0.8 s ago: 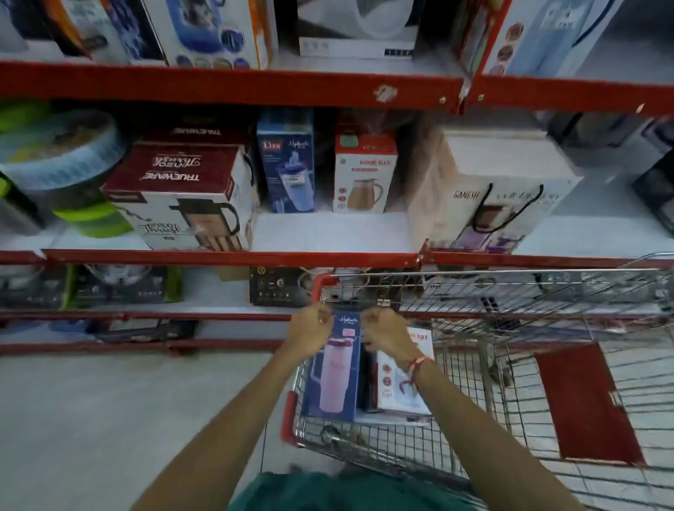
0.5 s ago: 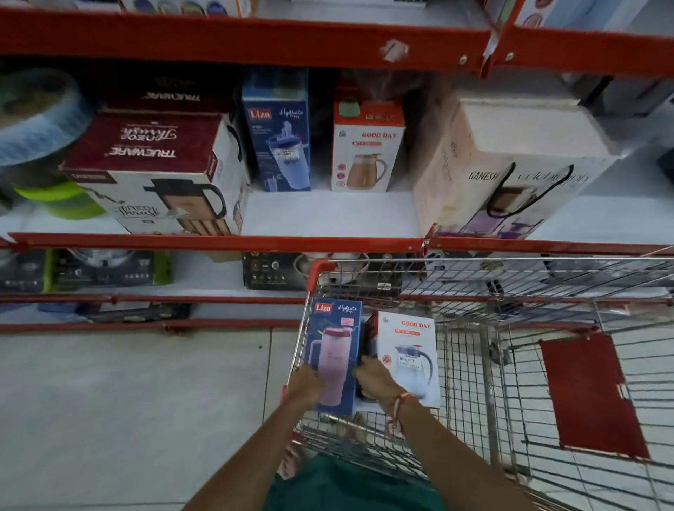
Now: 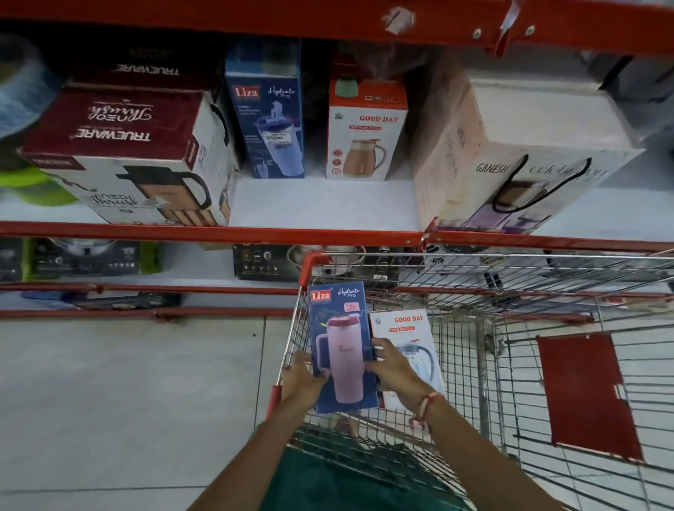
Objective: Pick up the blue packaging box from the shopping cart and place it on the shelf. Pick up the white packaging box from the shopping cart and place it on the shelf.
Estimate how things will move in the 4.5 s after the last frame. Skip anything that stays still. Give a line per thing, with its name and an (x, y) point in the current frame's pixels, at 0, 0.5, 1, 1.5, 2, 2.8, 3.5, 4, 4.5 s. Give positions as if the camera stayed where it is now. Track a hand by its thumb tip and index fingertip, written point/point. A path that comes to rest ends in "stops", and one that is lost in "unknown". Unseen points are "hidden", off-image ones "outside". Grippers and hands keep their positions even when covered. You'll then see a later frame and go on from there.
blue Liza box with pink tumbler picture: (342, 347) (333, 290) (278, 148) (267, 148) stops
white and orange Good Day jug box: (408, 353) (408, 353) (408, 353) (408, 353) (408, 353) (379, 330) (384, 185) (371, 152) (370, 159)
left hand: (328, 370)/(314, 360) (310, 327)/(298, 310) (251, 206)/(239, 187) (245, 195)/(231, 179) (280, 254)/(268, 237) (346, 352)/(343, 335) (341, 241)/(329, 225) (334, 202)/(325, 191) (333, 207)/(324, 196)
right hand: (362, 366)/(366, 346) (370, 325)/(369, 298) (301, 200)/(315, 182) (295, 192)/(304, 174) (336, 250)/(340, 243) (399, 362)/(406, 339) (410, 243)/(422, 231) (390, 208)/(403, 194) (392, 210)/(405, 197)

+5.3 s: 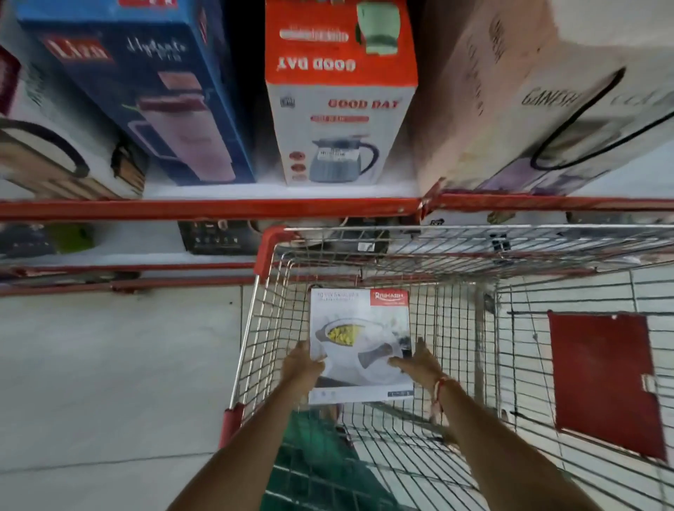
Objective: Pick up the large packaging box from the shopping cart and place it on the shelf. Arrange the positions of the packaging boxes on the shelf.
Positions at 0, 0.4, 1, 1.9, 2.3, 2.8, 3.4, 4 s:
blue Liza box with pink tumbler picture: (156, 93) (156, 93) (156, 93) (156, 93) (156, 93) (156, 93) (136, 87) (96, 98)
large Rishabh casserole box: (360, 345) (358, 348) (344, 326) hidden hidden hidden hidden hidden
left hand: (323, 362)/(310, 343) (309, 374)/(298, 337) (236, 374)/(220, 319) unknown
right hand: (386, 364)/(407, 343) (398, 360)/(410, 338) (450, 371)/(468, 325) unknown

